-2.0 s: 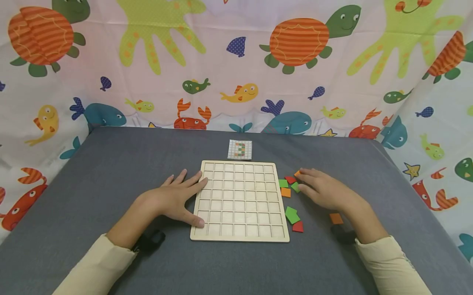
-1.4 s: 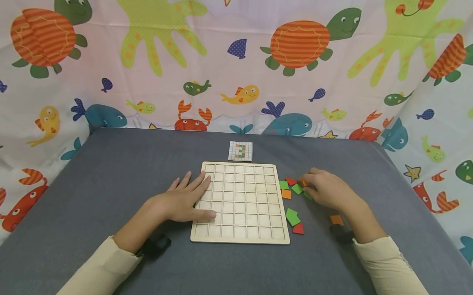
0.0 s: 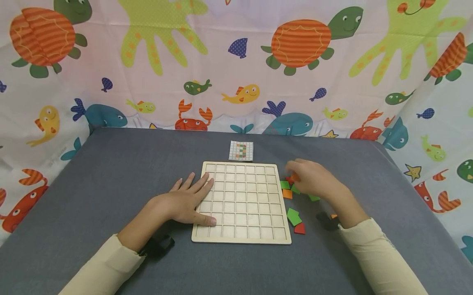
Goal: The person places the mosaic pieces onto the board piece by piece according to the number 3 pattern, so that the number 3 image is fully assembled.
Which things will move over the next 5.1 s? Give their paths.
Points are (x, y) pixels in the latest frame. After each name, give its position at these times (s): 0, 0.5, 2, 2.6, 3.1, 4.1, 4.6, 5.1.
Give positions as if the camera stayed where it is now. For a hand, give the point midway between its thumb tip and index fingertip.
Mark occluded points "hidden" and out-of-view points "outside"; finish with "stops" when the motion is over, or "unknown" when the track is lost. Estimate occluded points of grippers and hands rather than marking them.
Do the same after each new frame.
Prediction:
orange square tile: (295, 177) (273, 175) (230, 175) stops
right hand: (292, 178) (269, 176) (232, 177) (233, 179) (232, 182) (294, 185) (300, 183) (300, 183)

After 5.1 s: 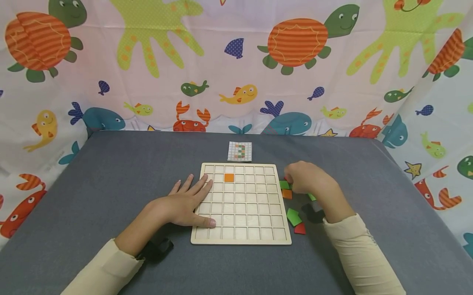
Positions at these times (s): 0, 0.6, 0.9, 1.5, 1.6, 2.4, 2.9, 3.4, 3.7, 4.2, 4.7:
green square tile: hidden (281, 183) (273, 177) (255, 177) (255, 177) (244, 178) (238, 178) stops
right hand: (299, 182) (287, 181) (276, 179) (259, 179) (258, 179) (248, 179) (243, 179) (244, 181) (277, 176) (291, 178) (294, 178)

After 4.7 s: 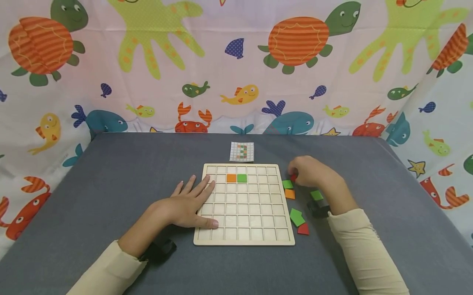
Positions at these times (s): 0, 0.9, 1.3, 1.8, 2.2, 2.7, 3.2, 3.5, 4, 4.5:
red quarter-circle tile: (293, 177) (291, 173) (282, 173) (271, 174) (266, 175) (256, 177) (256, 177) (254, 178) stops
right hand: (296, 177) (292, 175) (280, 174) (268, 177) (263, 178) (256, 179) (258, 180) (257, 179) (256, 177) (255, 183)

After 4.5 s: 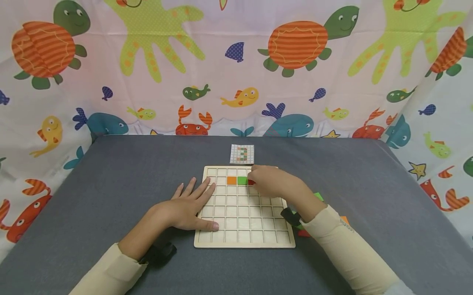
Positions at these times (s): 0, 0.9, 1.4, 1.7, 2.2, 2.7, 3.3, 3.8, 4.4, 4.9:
green square tile: (288, 188) (288, 188) (288, 188) (288, 187) (287, 186) (281, 188) (273, 189) (262, 190) (253, 190) (253, 192)
right hand: (255, 186) (292, 190) (295, 190) (293, 188) (293, 188) (284, 188) (277, 189) (265, 189) (262, 191) (257, 192)

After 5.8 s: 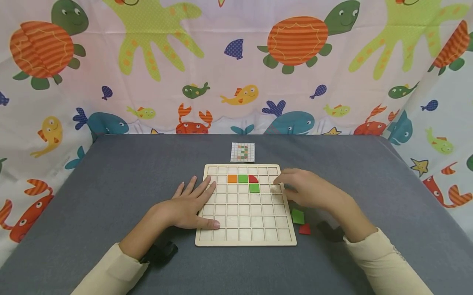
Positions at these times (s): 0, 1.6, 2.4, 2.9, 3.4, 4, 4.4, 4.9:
orange square tile: hidden (290, 195) (285, 193) (271, 195) (260, 198) (255, 199) stops
right hand: (279, 189) (293, 198) (288, 196) (274, 197) (265, 199) (258, 200) (258, 200) (282, 209)

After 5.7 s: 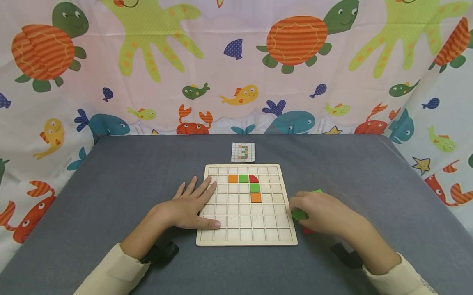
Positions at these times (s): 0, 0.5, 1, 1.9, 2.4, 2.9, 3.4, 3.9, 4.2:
green square tile: (299, 214) (297, 211) (286, 203) (266, 197) (255, 197) (248, 198) stops
right hand: (296, 218) (294, 213) (282, 205) (265, 200) (256, 201) (250, 202) (250, 199) (280, 202) (287, 206)

